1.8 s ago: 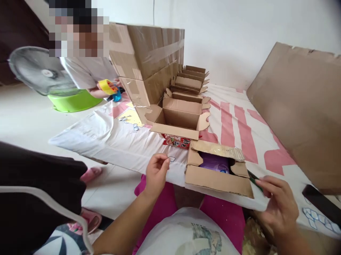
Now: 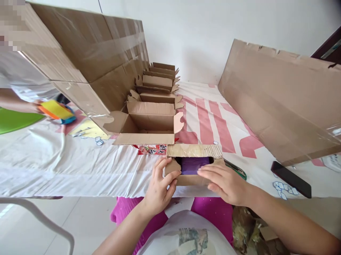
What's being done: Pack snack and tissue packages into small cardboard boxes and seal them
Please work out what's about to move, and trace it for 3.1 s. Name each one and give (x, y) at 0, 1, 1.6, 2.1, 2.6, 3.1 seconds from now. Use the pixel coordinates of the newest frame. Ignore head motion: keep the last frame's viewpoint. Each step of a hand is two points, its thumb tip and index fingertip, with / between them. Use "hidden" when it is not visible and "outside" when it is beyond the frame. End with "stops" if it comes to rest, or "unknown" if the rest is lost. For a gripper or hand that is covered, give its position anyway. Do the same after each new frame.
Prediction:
small cardboard box with torn taped flap: (193, 166) (196, 162) (199, 171) (160, 184) (139, 165) (134, 170)
purple tissue pack: (194, 165) (195, 163) (202, 175) (219, 175) (218, 198) (217, 195)
left hand: (172, 178)/(180, 173) (172, 180)/(182, 174) (171, 194)/(173, 192) (127, 204)/(126, 205) (107, 178)/(104, 172) (191, 206)/(193, 192)
right hand: (209, 182)/(200, 172) (206, 163)/(205, 162) (213, 162)/(215, 169) (241, 164)/(238, 169) (211, 173)/(210, 175) (204, 167)/(209, 173)

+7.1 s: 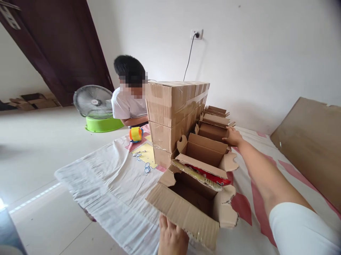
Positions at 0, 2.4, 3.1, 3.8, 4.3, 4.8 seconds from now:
small cardboard box with torn taped flap: (193, 200) (198, 199) (201, 185) stops
purple tissue pack: hidden outside outside outside (287, 199) (197, 232)
left hand: (179, 226)/(182, 216) (195, 209)/(193, 207) (196, 196)/(194, 195) outside (290, 198)/(262, 179) (193, 234)/(184, 203)

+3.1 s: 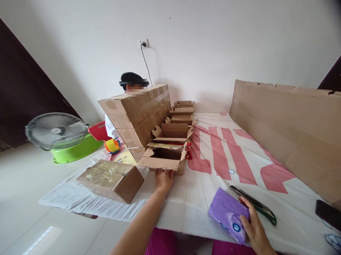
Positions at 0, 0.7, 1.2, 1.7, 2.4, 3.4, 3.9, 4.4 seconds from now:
small cardboard box with torn taped flap: (165, 159) (170, 140) stops
purple tissue pack: (229, 215) (233, 201) (218, 149) (170, 188) (159, 176) (159, 179) (165, 172) (171, 157)
small white square scrap: (231, 171) (231, 171) (231, 171) (232, 171) (338, 226) hidden hidden hidden
left hand: (171, 171)/(170, 172) (219, 208)/(215, 186) (215, 146)/(207, 143) (164, 188)/(160, 177) (157, 183)/(151, 181) (162, 186)/(157, 175) (167, 178)/(164, 165) (174, 162)/(170, 150)
right hand: (242, 215)/(242, 199) (239, 215)/(244, 199) (223, 147)/(221, 145) (232, 168)/(235, 171) (333, 224)/(332, 227) (213, 202)/(213, 206) stops

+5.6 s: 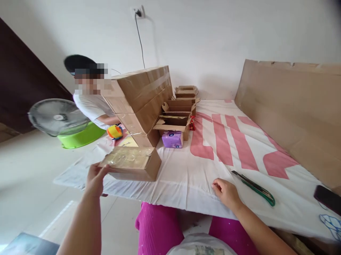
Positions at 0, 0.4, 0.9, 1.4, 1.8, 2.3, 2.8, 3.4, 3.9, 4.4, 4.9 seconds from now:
green and black utility knife: (255, 187) (255, 187) (257, 189) (233, 154) (206, 158) (210, 161) (215, 162) (219, 163) (217, 160) (228, 166) (253, 170)
small cardboard box with yellowish taped top: (131, 163) (203, 169) (219, 173) (220, 172) (218, 174) (219, 173) (223, 176) stops
left hand: (108, 162)/(107, 164) (179, 171)/(177, 166) (192, 182)/(195, 172) (193, 182)/(196, 175) (193, 182)/(196, 175) (194, 183)/(197, 176) (195, 183)/(198, 176) (196, 181)/(199, 175) stops
right hand: (213, 184)/(214, 187) (226, 184)/(222, 171) (252, 186)/(252, 182) (240, 158)/(235, 149) (215, 156)/(203, 155) (221, 158)/(208, 158) (231, 159)/(215, 159) (236, 162)/(220, 162) (233, 160)/(219, 157) (245, 163)/(228, 164) (267, 167)/(250, 166)

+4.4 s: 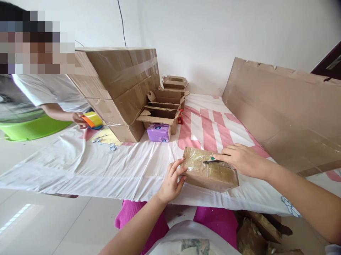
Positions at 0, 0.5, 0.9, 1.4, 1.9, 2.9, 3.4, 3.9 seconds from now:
green and black utility knife: (215, 159) (237, 163) (242, 165) (234, 165) (239, 167) (251, 171) hidden hidden
small cardboard box with yellowish taped top: (210, 170) (209, 169) (209, 171) (212, 177) (211, 177) (209, 185) (217, 184) (215, 183)
left hand: (183, 175)/(187, 168) (183, 175)/(187, 167) (184, 177)/(180, 162) (186, 172)/(182, 159) (185, 171)/(183, 156) (187, 175)/(188, 174) (186, 192)/(190, 186) (185, 191)/(185, 188)
right hand: (230, 157)/(215, 157) (249, 160)/(234, 159) (249, 165)/(236, 160) (240, 169)/(229, 160) unknown

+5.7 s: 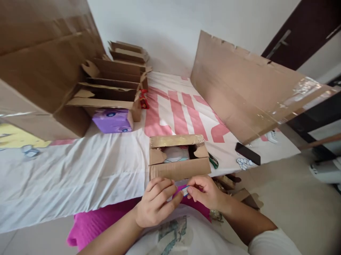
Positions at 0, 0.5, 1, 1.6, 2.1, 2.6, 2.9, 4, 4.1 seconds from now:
small strip of tape: (185, 191) (241, 159) (239, 160) hidden hidden hidden hidden hidden hidden
left hand: (177, 195)/(182, 196) (167, 174)/(171, 169) (166, 176)/(171, 170) (167, 172)/(165, 169) (165, 165)/(163, 151) (149, 159)/(157, 154) (149, 158)/(152, 142) (164, 173)/(147, 142) (163, 170)/(147, 142)
right hand: (186, 189)/(188, 197) (238, 156)/(240, 162) (238, 161)/(240, 162) (193, 167)/(188, 159) (205, 146)/(196, 138) (205, 149)/(198, 140) (206, 147)/(202, 131) (194, 157)/(193, 132) (193, 155)/(191, 134)

